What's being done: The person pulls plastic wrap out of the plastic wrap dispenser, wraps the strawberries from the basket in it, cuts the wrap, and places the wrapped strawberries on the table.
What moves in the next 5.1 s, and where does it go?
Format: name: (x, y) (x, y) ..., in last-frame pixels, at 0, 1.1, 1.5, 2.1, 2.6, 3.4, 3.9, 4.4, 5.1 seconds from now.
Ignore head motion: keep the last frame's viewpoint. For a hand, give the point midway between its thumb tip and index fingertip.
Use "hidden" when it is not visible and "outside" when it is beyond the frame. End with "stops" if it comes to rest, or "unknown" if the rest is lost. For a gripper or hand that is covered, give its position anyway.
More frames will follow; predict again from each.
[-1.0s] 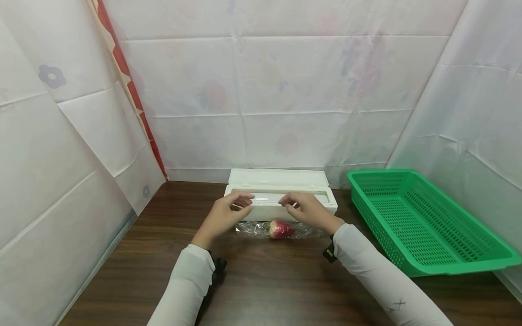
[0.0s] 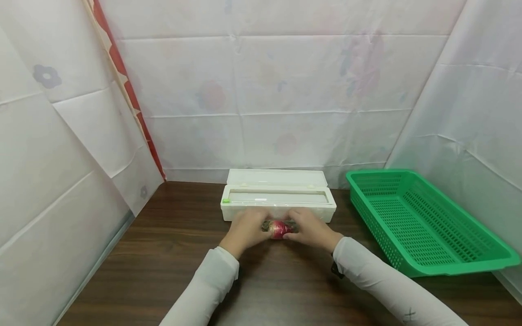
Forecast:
red strawberry: (278, 229) (277, 232) (278, 236) (277, 244) (278, 248) (279, 245) stops
clear plastic wrap sheet: (275, 228) (275, 230) (275, 234) (276, 237) (276, 241) stops
left hand: (266, 228) (266, 232) (265, 236) (266, 244) (267, 248) (267, 243) (267, 241) (268, 238) (270, 243)
right hand: (277, 229) (274, 234) (274, 238) (274, 244) (275, 248) (271, 247) (273, 244) (274, 241) (276, 239)

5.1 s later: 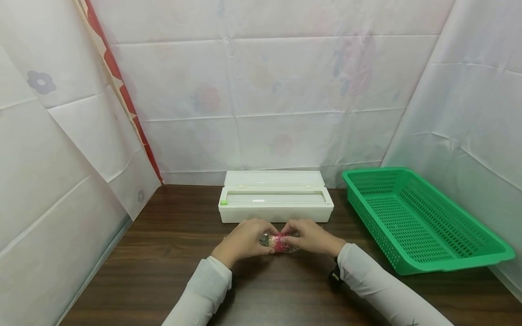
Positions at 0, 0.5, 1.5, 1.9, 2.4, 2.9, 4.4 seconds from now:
red strawberry: (279, 243) (279, 242) (279, 239) (278, 238) (278, 238) (276, 226) (282, 213)
clear plastic wrap sheet: (277, 243) (276, 242) (277, 239) (277, 238) (277, 238) (275, 226) (278, 213)
left hand: (268, 244) (268, 240) (269, 238) (268, 239) (266, 241) (266, 229) (270, 215)
right hand: (274, 240) (274, 239) (272, 241) (271, 239) (272, 239) (272, 228) (283, 211)

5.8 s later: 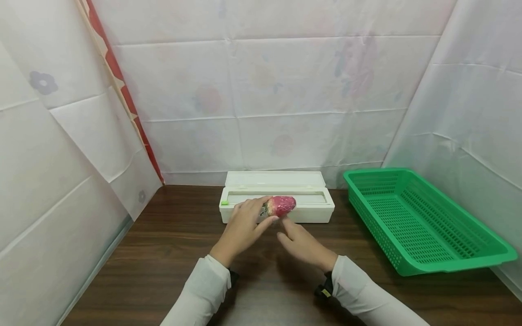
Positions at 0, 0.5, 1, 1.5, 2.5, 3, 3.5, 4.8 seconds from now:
right hand: (268, 222) (269, 228) (286, 207) (283, 210) (275, 216) (274, 210) (274, 211) (279, 204)

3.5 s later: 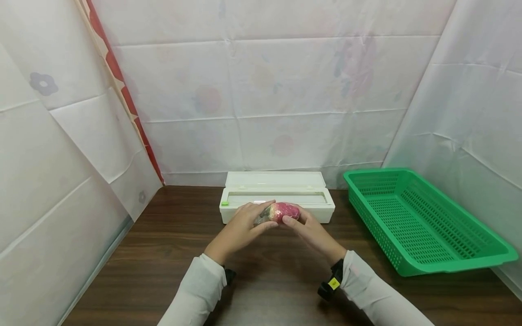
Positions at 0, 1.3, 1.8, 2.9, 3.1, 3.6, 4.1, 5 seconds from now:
clear plastic wrap sheet: (279, 214) (284, 205) (283, 206) (279, 211) (279, 213) (281, 214) (281, 218) (277, 215)
left hand: (270, 214) (261, 207) (261, 208) (268, 209) (272, 210) (274, 217) (273, 221) (269, 219)

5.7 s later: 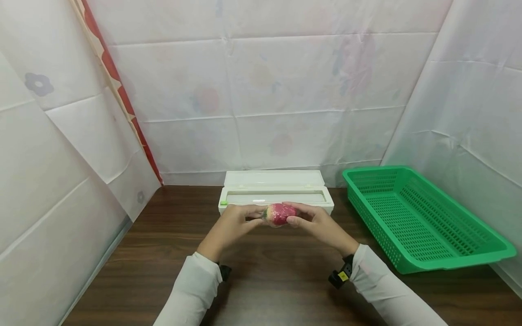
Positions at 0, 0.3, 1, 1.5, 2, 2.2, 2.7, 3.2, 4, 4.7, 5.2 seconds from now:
red strawberry: (281, 214) (280, 211) (282, 208) (282, 210) (282, 212) (282, 214) (282, 216) (284, 214) (284, 217) (284, 224) (281, 239)
clear plastic wrap sheet: (277, 214) (277, 211) (279, 208) (280, 210) (279, 212) (280, 214) (280, 216) (282, 214) (282, 217) (282, 224) (280, 239)
left hand: (260, 219) (258, 219) (261, 216) (265, 213) (266, 216) (267, 218) (268, 219) (268, 218) (268, 218) (268, 227) (264, 242)
right hand: (278, 213) (278, 210) (279, 208) (277, 205) (273, 213) (274, 215) (275, 221) (281, 215) (284, 223) (281, 229) (277, 244)

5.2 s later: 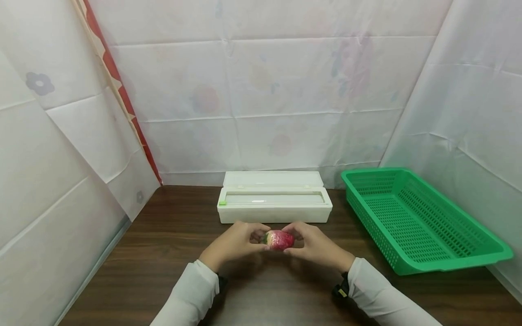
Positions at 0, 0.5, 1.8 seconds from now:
red strawberry: (280, 240) (279, 251) (279, 251)
clear plastic wrap sheet: (278, 240) (277, 251) (277, 252)
left hand: (263, 242) (262, 253) unknown
right hand: (276, 244) (275, 255) unknown

